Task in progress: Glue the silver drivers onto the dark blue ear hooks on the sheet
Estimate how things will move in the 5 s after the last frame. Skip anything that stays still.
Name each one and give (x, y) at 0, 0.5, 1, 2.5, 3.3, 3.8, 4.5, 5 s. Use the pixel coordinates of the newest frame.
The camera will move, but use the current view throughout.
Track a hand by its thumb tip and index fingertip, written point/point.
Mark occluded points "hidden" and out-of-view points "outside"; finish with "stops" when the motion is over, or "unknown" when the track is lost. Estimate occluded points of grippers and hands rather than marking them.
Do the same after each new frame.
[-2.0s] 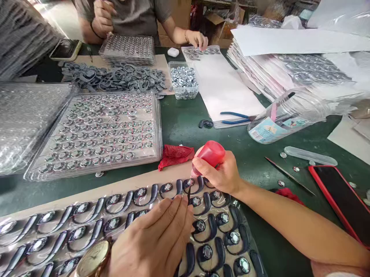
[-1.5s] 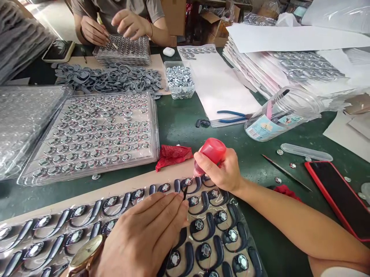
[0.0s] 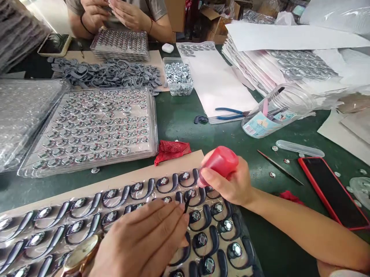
red glue bottle: (219, 164) (211, 171) (216, 166) (212, 169) (222, 193) (220, 194) (221, 187) (224, 188)
black tweezers: (186, 207) (190, 210) (191, 209) (182, 211) (197, 238) (199, 240) (198, 237) (197, 237)
left hand: (168, 241)/(188, 223) (179, 252)/(191, 232) (178, 249)/(191, 232) (169, 223)/(187, 215) outside/(200, 272) outside/(202, 270) outside/(201, 270) outside/(199, 268)
right hand: (200, 171)/(206, 177) (195, 182)/(202, 186) (199, 174)/(201, 175) (195, 178)/(200, 186) (204, 207)/(218, 213) (202, 205)/(206, 205) (204, 195)/(210, 205) (206, 197)/(213, 211)

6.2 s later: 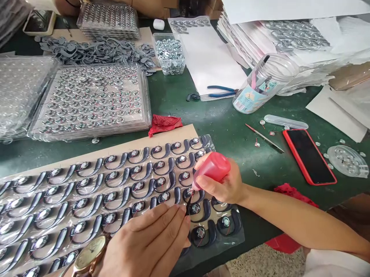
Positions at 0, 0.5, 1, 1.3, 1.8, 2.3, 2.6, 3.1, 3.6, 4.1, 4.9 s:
red glue bottle: (212, 168) (209, 168) (211, 165) (213, 164) (213, 166) (219, 167) (224, 181) (216, 190) (221, 183) (219, 181) (217, 188)
black tweezers: (188, 206) (188, 206) (188, 204) (188, 201) (186, 202) (155, 210) (191, 226) (194, 229) (194, 227) (195, 225) (192, 220)
left hand: (176, 247)/(188, 227) (173, 249)/(189, 226) (173, 237)/(189, 225) (171, 224)/(189, 218) (165, 217)/(186, 213) (166, 202)/(180, 198) (180, 261)/(191, 244) (177, 267)/(193, 250) (177, 266)/(193, 252) (184, 266)/(191, 253) (165, 239)/(187, 238)
right hand: (195, 181)/(207, 185) (192, 179)/(198, 177) (194, 173)/(197, 178) (197, 171)/(201, 179) (197, 174)/(203, 182) (201, 178)/(205, 180) (204, 192)/(218, 199) (196, 206)/(207, 205) (202, 195)/(210, 198) (199, 193)/(207, 197) (197, 205)/(208, 203)

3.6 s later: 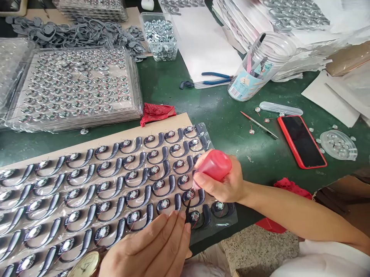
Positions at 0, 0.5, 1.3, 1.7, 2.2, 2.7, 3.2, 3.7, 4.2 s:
red glue bottle: (213, 167) (211, 166) (209, 173) (218, 167) (216, 196) (216, 195) (215, 198) (219, 190) (215, 191)
black tweezers: (187, 211) (188, 209) (184, 204) (185, 225) (194, 239) stops
left hand: (170, 246)/(186, 233) (176, 246)/(184, 235) (156, 222)/(178, 220) (169, 258)/(185, 247) outside/(193, 264) outside/(194, 266) outside/(193, 265) outside/(192, 264) outside/(194, 265)
right hand: (193, 179)/(202, 182) (190, 178)/(200, 182) (189, 189)/(200, 188) (197, 198)/(210, 190) (198, 219)/(211, 213) (194, 216)/(205, 208) (197, 223)/(210, 213) (199, 205)/(205, 198) (195, 208)/(208, 208)

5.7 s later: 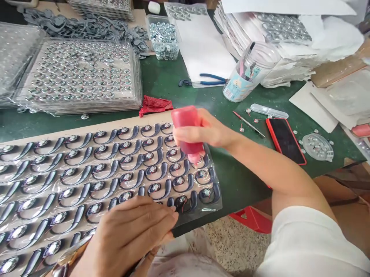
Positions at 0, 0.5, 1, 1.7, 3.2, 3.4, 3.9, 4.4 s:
red glue bottle: (188, 132) (233, 152) (231, 172) (235, 165) (235, 166) (234, 168) (241, 170) (230, 152)
black tweezers: (142, 260) (205, 206) (209, 206) (209, 204) (210, 199) (208, 198) (182, 208) (204, 181)
left hand: (151, 235)/(174, 223) (189, 246)/(209, 226) (209, 247)/(215, 224) (200, 240)/(210, 224) (197, 222)/(213, 217) (192, 215)/(211, 210) (192, 202)/(207, 196) (196, 212)/(206, 199)
right hand: (174, 132)/(179, 144) (221, 152)/(218, 154) (217, 183)/(229, 185) (220, 173)/(234, 180) (220, 174)/(232, 180) (217, 177)/(222, 178) (231, 184)/(237, 185) (215, 158)/(223, 165)

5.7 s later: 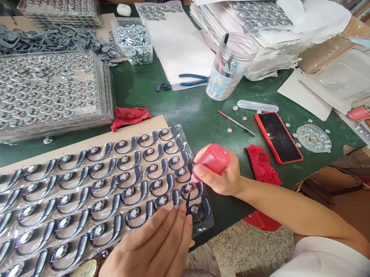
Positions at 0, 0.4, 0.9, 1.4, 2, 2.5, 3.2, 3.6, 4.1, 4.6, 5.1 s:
red glue bottle: (210, 162) (212, 161) (216, 160) (216, 161) (215, 163) (209, 166) (198, 146) (199, 146) (200, 143) (201, 141) (204, 142)
black tweezers: (187, 204) (187, 203) (187, 201) (186, 200) (182, 200) (147, 214) (176, 184) (177, 182) stops
left hand: (202, 267)/(202, 225) (171, 250)/(187, 228) (175, 249)/(188, 229) (173, 236)/(186, 225) (160, 224)/(184, 216) (165, 202)/(181, 197) (160, 223)/(179, 204) (161, 221)/(177, 204) (161, 221)/(177, 206) (160, 214)/(177, 204) (159, 208)/(175, 201)
right hand: (192, 171)/(203, 175) (192, 169)/(203, 173) (196, 168)/(208, 175) (196, 169)/(214, 178) (194, 172)/(209, 178) (188, 181)/(205, 181) (181, 158)/(191, 163) (180, 156)/(193, 162) (182, 152)/(190, 157) (182, 149)/(191, 157) (186, 148)/(193, 158)

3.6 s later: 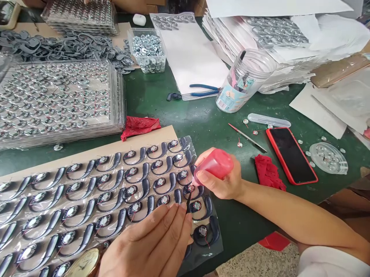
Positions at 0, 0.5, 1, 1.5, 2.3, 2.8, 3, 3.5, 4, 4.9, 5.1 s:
red glue bottle: (214, 165) (215, 162) (216, 160) (218, 160) (213, 168) (214, 143) (210, 145) (201, 152) (204, 148) stops
black tweezers: (188, 202) (189, 201) (188, 200) (189, 200) (184, 198) (178, 189) (179, 186) (181, 188) (182, 187) stops
left hand: (174, 250)/(189, 227) (173, 248)/(188, 229) (172, 240)/(188, 227) (172, 235)/(188, 225) (159, 223)/(183, 218) (152, 222)/(177, 210) (157, 227)/(180, 205) (171, 233)/(184, 208) (169, 226)/(183, 206) (166, 227)/(184, 207) (166, 225)/(184, 206)
right hand: (195, 176)/(206, 181) (197, 171)/(203, 175) (196, 168)/(204, 175) (200, 167)/(206, 176) (194, 179)/(198, 178) (193, 157)/(207, 161) (191, 152)/(197, 159) (183, 161)/(193, 163) (185, 155)/(192, 158) (188, 150)/(195, 161) (186, 151)/(195, 163)

